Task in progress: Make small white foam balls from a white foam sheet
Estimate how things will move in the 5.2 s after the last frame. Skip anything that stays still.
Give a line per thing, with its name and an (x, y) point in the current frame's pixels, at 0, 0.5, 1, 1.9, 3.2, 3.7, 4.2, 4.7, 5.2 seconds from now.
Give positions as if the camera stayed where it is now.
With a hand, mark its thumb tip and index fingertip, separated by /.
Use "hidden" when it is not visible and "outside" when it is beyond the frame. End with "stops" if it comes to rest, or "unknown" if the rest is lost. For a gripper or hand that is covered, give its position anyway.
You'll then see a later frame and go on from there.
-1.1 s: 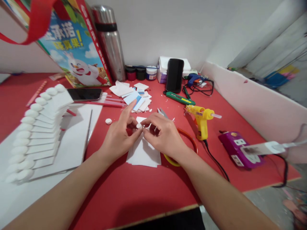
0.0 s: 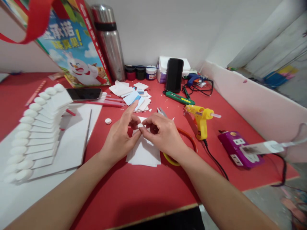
small white foam ball: (141, 126) (144, 131) (146, 135) (141, 139) (140, 122) (139, 120) (140, 121) stops
left hand: (144, 129)/(137, 101) (148, 133)/(141, 103) (149, 139)/(149, 113) (141, 144)/(153, 119) (142, 128)/(143, 117) (140, 124)/(141, 114) (141, 126)/(142, 111) (140, 126)/(141, 112) (140, 126)/(141, 113)
right hand: (142, 126)/(144, 127) (141, 123)/(144, 120) (159, 106)/(155, 109) (150, 114)/(144, 118) (147, 122)/(144, 124) (147, 120)/(143, 120) (146, 122)/(144, 124) (146, 121)/(145, 125) (145, 123)/(145, 125)

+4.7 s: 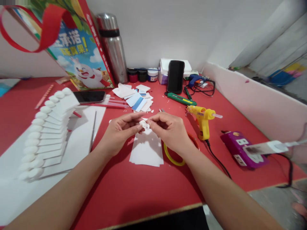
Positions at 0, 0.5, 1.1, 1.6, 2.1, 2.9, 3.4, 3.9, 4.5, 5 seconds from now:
yellow hot glue gun: (203, 117) (203, 117) (203, 117) (203, 117) (203, 117) (193, 135) (178, 140) (179, 142) stops
left hand: (143, 127)/(143, 114) (143, 127)/(144, 114) (144, 125)/(145, 122) stops
right hand: (149, 122)/(148, 126) (148, 124)/(147, 126) (148, 125)/(148, 126) (148, 125)/(148, 127) (211, 136)/(226, 147) (180, 142)/(176, 147) (169, 148)/(174, 163) (170, 150)/(173, 161) (169, 149)/(173, 162) (170, 151)/(175, 165)

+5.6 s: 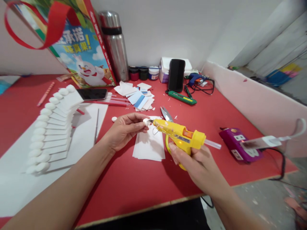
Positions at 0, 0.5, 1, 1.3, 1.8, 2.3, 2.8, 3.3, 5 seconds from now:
small white foam ball: (146, 121) (145, 120) (145, 120) (144, 120) (143, 117) (142, 116) (142, 116) (143, 117) (145, 118)
yellow hot glue gun: (182, 137) (189, 135) (205, 117) (204, 117) (204, 117) (204, 117) (204, 117) (204, 117) (207, 120)
left hand: (146, 125)/(147, 119) (145, 123)/(146, 118) (144, 123)/(146, 116) (144, 122)/(146, 116) (143, 120)/(143, 113) (142, 118)/(143, 112) (143, 118)/(143, 113) (143, 117)/(142, 116) (145, 117)/(144, 117)
right hand: (171, 145)/(178, 159) (178, 140)/(181, 154) (195, 119)/(201, 126) (207, 132)/(211, 129) (155, 117)/(143, 110) (153, 119)/(143, 114) (153, 121)/(142, 115) (154, 121)/(143, 117) (198, 123)/(211, 132)

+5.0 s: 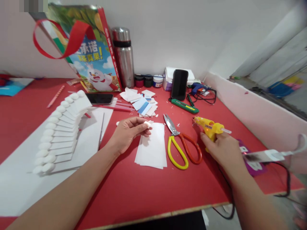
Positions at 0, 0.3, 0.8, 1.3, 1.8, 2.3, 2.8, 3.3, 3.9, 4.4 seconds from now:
yellow hot glue gun: (209, 130) (219, 134) (186, 145) (185, 144) (185, 146) (208, 130) (205, 126) stops
left hand: (149, 124)/(148, 124) (150, 125)/(149, 125) (153, 130)/(152, 128) (152, 130)/(153, 129) (152, 129)/(152, 127) (152, 128)/(152, 128) (150, 125)/(149, 124) (148, 124)/(147, 122) (150, 125)/(150, 123) (151, 126)/(150, 123)
right hand: (200, 132)/(213, 142) (199, 143)/(195, 148) (175, 152)/(172, 156) (174, 151)/(171, 154) (174, 152)/(171, 155) (195, 135)/(205, 147) (206, 138)/(211, 138) (157, 122)/(154, 120) (154, 123)/(154, 124) (154, 123)/(153, 124)

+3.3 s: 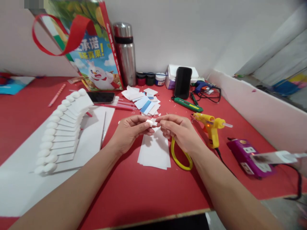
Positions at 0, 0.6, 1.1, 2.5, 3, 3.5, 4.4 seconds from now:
right hand: (160, 121)/(157, 120) (158, 123)/(157, 124) (157, 123)/(156, 124) (156, 125)/(154, 126) (156, 126)/(153, 127) (159, 129)/(153, 127) (160, 129)/(153, 127)

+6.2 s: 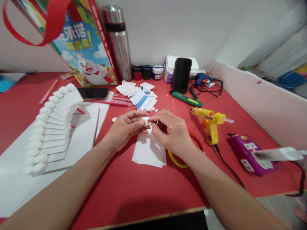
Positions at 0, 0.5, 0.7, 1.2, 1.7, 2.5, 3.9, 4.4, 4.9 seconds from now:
small white foam ball: (146, 121) (146, 120) (147, 120) (145, 121) (146, 123) (146, 133) (148, 120) stops
left hand: (147, 122)/(147, 116) (148, 122)/(144, 109) (149, 123)/(143, 107) (148, 124)/(144, 107) (150, 126)/(146, 106) (146, 134)/(157, 118) (149, 127)/(149, 104) (148, 123)/(144, 107) (148, 124)/(145, 110)
right hand: (155, 124)/(149, 125) (156, 124)/(150, 125) (158, 120)/(152, 120) (154, 124)/(147, 123) (157, 116)/(161, 117) (155, 115)/(158, 116) (148, 121)/(151, 123) (150, 121)/(150, 121) (152, 123)/(151, 126)

